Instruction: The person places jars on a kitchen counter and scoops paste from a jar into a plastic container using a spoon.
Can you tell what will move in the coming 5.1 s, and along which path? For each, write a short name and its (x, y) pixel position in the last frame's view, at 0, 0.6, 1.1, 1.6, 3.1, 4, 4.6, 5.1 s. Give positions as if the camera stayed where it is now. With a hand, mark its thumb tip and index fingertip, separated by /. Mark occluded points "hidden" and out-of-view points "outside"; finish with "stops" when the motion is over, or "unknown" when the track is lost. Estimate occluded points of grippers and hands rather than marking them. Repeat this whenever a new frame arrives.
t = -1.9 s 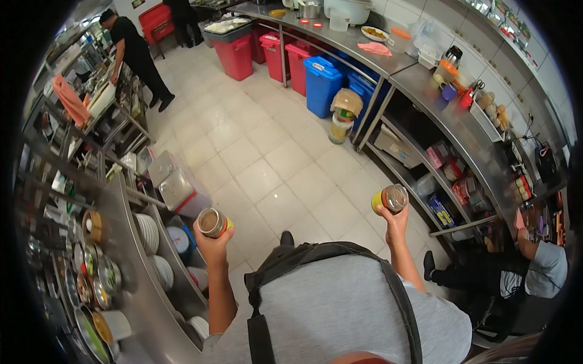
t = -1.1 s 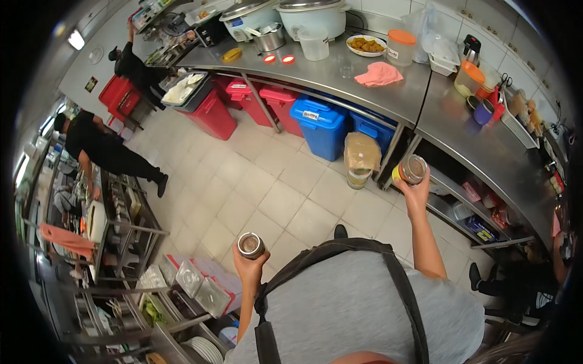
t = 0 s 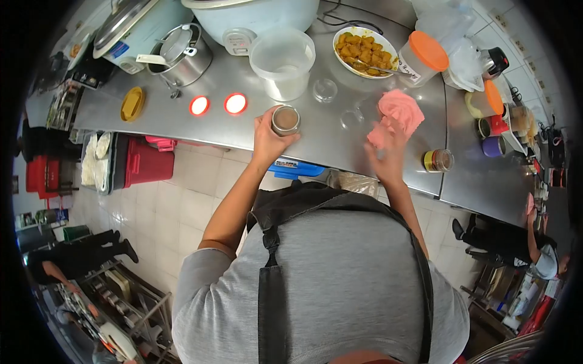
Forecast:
glass jar of brown paste with yellow label: (285, 121) (285, 118) (285, 117) (285, 117) (285, 117) (329, 101) (335, 97) (331, 92)
metal spoon: (175, 92) (175, 92) (175, 92) (175, 92) (170, 198) (307, 89) (319, 96) (295, 93)
clear plastic jar seal: (352, 119) (326, 91) (322, 86) stops
left hand: (297, 140)/(281, 108) (290, 136)/(278, 104) (281, 141)/(263, 108) (161, 97)/(162, 88) (168, 215)/(169, 210) (306, 118)/(297, 110) (330, 124)/(317, 110) (254, 92)/(270, 97)
right hand: (368, 145)/(376, 123) (328, 95)/(327, 84) (384, 110)/(393, 90) (396, 111)/(400, 116) (364, 122)/(371, 110) (314, 116)/(331, 82) (321, 111)/(338, 71) (324, 105)/(334, 68)

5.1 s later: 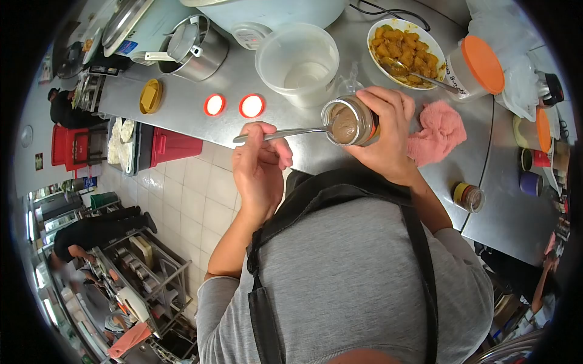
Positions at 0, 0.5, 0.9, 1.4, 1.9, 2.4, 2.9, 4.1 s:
glass jar of brown paste with yellow label: (352, 122) (367, 94) (361, 130) (351, 142) (348, 137) (343, 128) (351, 134) (359, 115)
metal spoon: (299, 132) (282, 105) (286, 70) (253, 73) (276, 136) (321, 193) (346, 180) (322, 134)
left hand: (249, 129)/(271, 131) (220, 123)/(245, 118) (278, 76)/(282, 70) (219, 80)/(228, 76) (246, 160)/(258, 147) (310, 251)/(304, 211) (345, 235)/(342, 206) (281, 152)/(292, 139)
right hand: (342, 133)/(356, 94) (359, 108)/(376, 72) (351, 142)/(371, 108) (334, 158)/(354, 123) (337, 154)/(345, 117) (328, 149)/(345, 102) (335, 152)/(352, 104) (350, 125)/(360, 86)

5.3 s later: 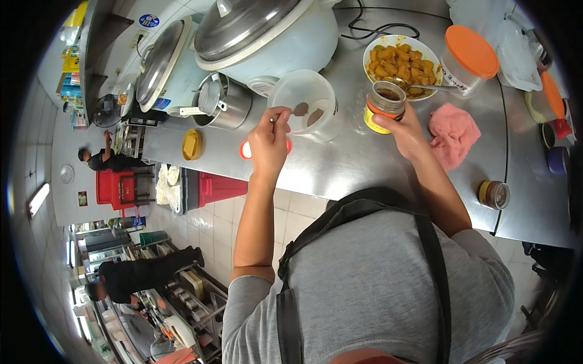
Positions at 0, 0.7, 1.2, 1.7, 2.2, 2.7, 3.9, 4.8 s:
glass jar of brown paste with yellow label: (384, 106) (357, 118) (355, 124) (349, 124) (351, 124) (349, 119) (352, 57) (342, 74)
metal spoon: (291, 113) (316, 145) (327, 150) (321, 148) (323, 150) (314, 152) (285, 114) (290, 129)
left hand: (285, 113)/(287, 111) (307, 177)/(302, 170) (330, 179)/(322, 171) (324, 168)/(318, 162) (330, 173)/(323, 164) (321, 178)/(312, 170) (278, 123)/(282, 123) (290, 155)/(290, 152)
right hand: (371, 119)/(376, 92) (349, 143)/(357, 95) (351, 149)/(352, 97) (346, 144)/(343, 98) (346, 141)/(344, 99) (345, 132)/(344, 92) (335, 79)/(350, 39) (332, 95)/(339, 59)

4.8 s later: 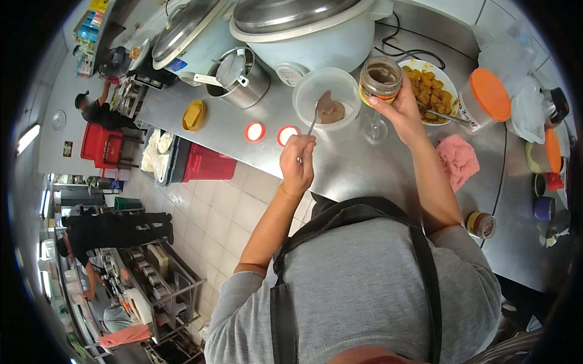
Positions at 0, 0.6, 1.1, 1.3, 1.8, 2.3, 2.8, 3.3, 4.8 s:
glass jar of brown paste with yellow label: (380, 82) (372, 92) (379, 93) (380, 92) (375, 102) (376, 110) (375, 108) (370, 100) (349, 59)
metal spoon: (315, 118) (284, 106) (349, 128) (337, 116) (330, 138) (332, 138) (337, 144) (334, 132) (296, 89)
left hand: (309, 144)/(310, 141) (243, 130)/(256, 126) (345, 145)/(354, 135) (351, 137)/(349, 126) (335, 164)/(337, 155) (340, 160)/(334, 148) (341, 170)/(342, 158) (338, 150)/(334, 136) (258, 98)/(272, 96)
right hand: (368, 98)/(380, 68) (364, 110)/(375, 70) (370, 111)/(382, 68) (367, 110)/(381, 68) (367, 124)/(376, 76) (373, 129)/(379, 83) (376, 127)/(377, 81) (367, 116)/(373, 75) (356, 67)/(342, 40)

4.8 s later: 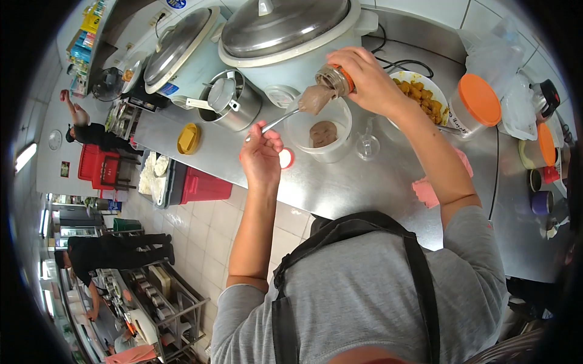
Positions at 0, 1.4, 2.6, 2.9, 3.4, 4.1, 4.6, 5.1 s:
glass jar of brown paste with yellow label: (337, 81) (341, 98) (322, 97) (318, 93) (317, 96) (315, 101) (308, 96) (304, 102)
metal spoon: (287, 115) (326, 121) (299, 123) (292, 129) (290, 126) (286, 140) (275, 128) (269, 126)
left hand: (250, 126)/(263, 123) (323, 141)/(324, 131) (302, 145)/(299, 138) (295, 140)/(292, 132) (300, 152)/(299, 147) (294, 158)/(293, 155) (285, 146)/(283, 138) (268, 134)/(272, 126)
right hand: (344, 88)/(328, 62) (335, 112)/(328, 76) (334, 111)/(303, 83) (329, 105)/(294, 79) unknown

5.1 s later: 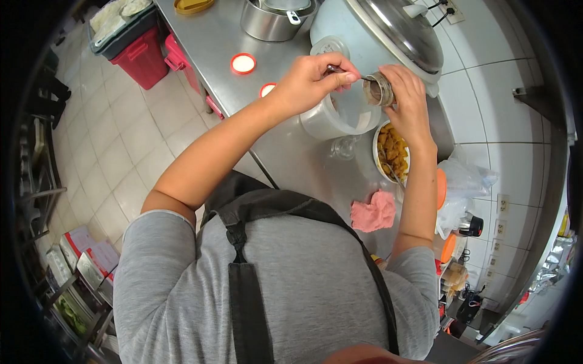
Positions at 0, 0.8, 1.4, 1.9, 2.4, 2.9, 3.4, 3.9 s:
glass jar of brown paste with yellow label: (382, 90) (379, 92) (372, 88) stops
metal spoon: (357, 76) (368, 82) (359, 82) (355, 82) (351, 83) (346, 79) (350, 82) (346, 84)
left hand: (352, 80)/(355, 78) (343, 92)/(357, 76) (330, 81)/(347, 77) (339, 88)/(353, 84) (325, 85)/(342, 81) (320, 78)/(336, 75) (326, 79)/(339, 78) (320, 80)/(336, 79)
right hand: (389, 102)/(383, 70) (387, 102)/(378, 73) (382, 97)/(372, 69) (375, 100)/(366, 68) unknown

